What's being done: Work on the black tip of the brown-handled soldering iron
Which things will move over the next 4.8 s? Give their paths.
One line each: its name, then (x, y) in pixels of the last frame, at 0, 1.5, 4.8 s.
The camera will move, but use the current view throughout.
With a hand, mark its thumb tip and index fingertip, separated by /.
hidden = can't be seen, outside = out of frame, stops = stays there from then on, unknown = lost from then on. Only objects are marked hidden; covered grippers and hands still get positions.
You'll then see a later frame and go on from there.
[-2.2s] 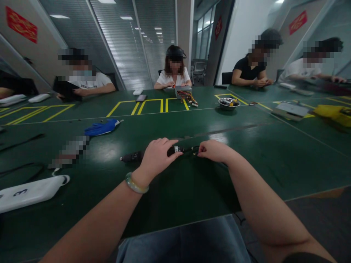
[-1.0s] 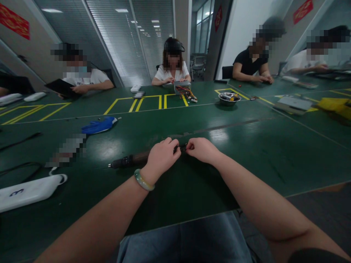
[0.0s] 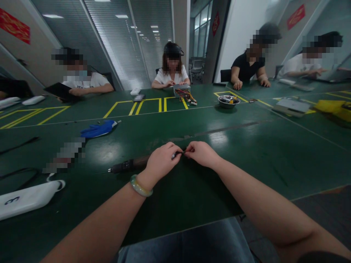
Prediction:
brown-handled soldering iron with black cord: (146, 161) (152, 158) (200, 136)
left hand: (180, 155)/(182, 153) (185, 165)/(192, 162) (183, 165)/(190, 159)
right hand: (186, 154)/(187, 153) (190, 147)/(189, 146) (211, 140)/(208, 132)

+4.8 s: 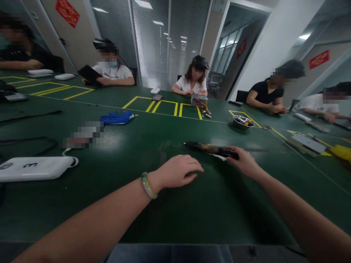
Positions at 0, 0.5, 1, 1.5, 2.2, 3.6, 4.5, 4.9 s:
brown-handled soldering iron with black cord: (212, 150) (162, 153) (159, 157) (159, 163) (156, 158) (156, 163) stops
left hand: (196, 175)/(203, 172) (187, 161)/(187, 140) (189, 163)/(190, 150) (191, 170)/(193, 161) (187, 162)/(190, 156) (189, 168)/(192, 163) stops
right hand: (222, 157)/(221, 148) (198, 159)/(201, 142) (247, 176)/(244, 176) (211, 160)/(213, 165) (215, 162)/(211, 158) (204, 172)/(204, 170) (196, 167)/(198, 166) (194, 166)/(197, 166)

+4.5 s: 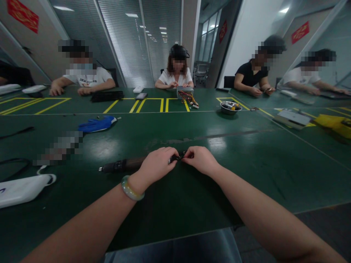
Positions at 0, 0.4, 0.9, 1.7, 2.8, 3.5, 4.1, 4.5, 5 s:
brown-handled soldering iron with black cord: (140, 164) (140, 163) (140, 163) (140, 164) (221, 144) (245, 143) (271, 142) (195, 138) (146, 150)
left hand: (176, 162)/(178, 156) (176, 162)/(178, 157) (176, 161)/(178, 158) (175, 161)/(177, 155) (182, 173)/(188, 171) (109, 133)/(94, 131) (129, 147)/(124, 133) (180, 169)/(184, 146) (171, 161)/(170, 140)
right hand: (184, 160)/(186, 159) (182, 159)/(185, 159) (181, 159)/(180, 149) (182, 158)/(178, 153) (250, 153)/(250, 152) unknown

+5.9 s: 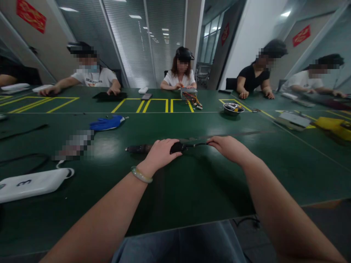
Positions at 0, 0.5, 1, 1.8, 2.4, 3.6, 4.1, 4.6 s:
brown-handled soldering iron with black cord: (155, 148) (153, 157) (154, 154) (155, 155) (153, 155) (154, 154) (154, 154) (221, 143)
left hand: (182, 153)/(180, 141) (180, 159)/(179, 150) (185, 154)/(186, 145) (184, 155)/(187, 151) (184, 156)/(187, 152) (184, 156)/(186, 152) (186, 155)/(191, 146) (188, 170)/(194, 170)
right hand: (210, 144)/(207, 142) (200, 146)/(195, 145) (201, 152)/(196, 149) (195, 153)/(194, 152) (193, 155)/(192, 154) (191, 153)/(188, 150) (190, 152)/(188, 151) (253, 151)/(252, 149)

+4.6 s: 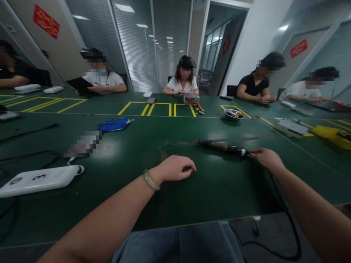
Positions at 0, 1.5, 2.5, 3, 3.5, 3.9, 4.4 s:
brown-handled soldering iron with black cord: (222, 148) (275, 145) (201, 138) (157, 151) (160, 150) (162, 150) (163, 151)
left hand: (191, 171)/(197, 171) (194, 170)/(197, 169) (194, 168)/(199, 167) (184, 149)/(187, 141) (183, 156)/(185, 147) (186, 157)/(190, 149) (187, 158)/(188, 153)
right hand: (252, 155)/(252, 154) (286, 157)/(299, 154) (217, 147)/(217, 139) (191, 163)/(194, 148) (208, 152)/(207, 150) (213, 151)/(209, 150) (207, 146)/(202, 143)

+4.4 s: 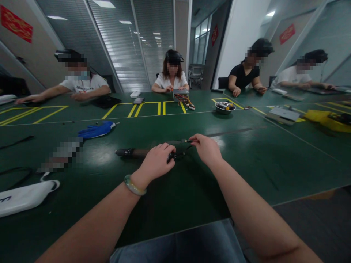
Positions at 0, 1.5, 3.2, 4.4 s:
brown-handled soldering iron with black cord: (147, 154) (146, 154) (146, 153) (299, 145)
left hand: (174, 159)/(175, 153) (175, 158)/(177, 156) (175, 157)/(178, 150) (179, 170)/(184, 169)
right hand: (194, 143)/(190, 141) (182, 158)/(183, 158) (180, 154)/(179, 153) (309, 159)/(328, 164)

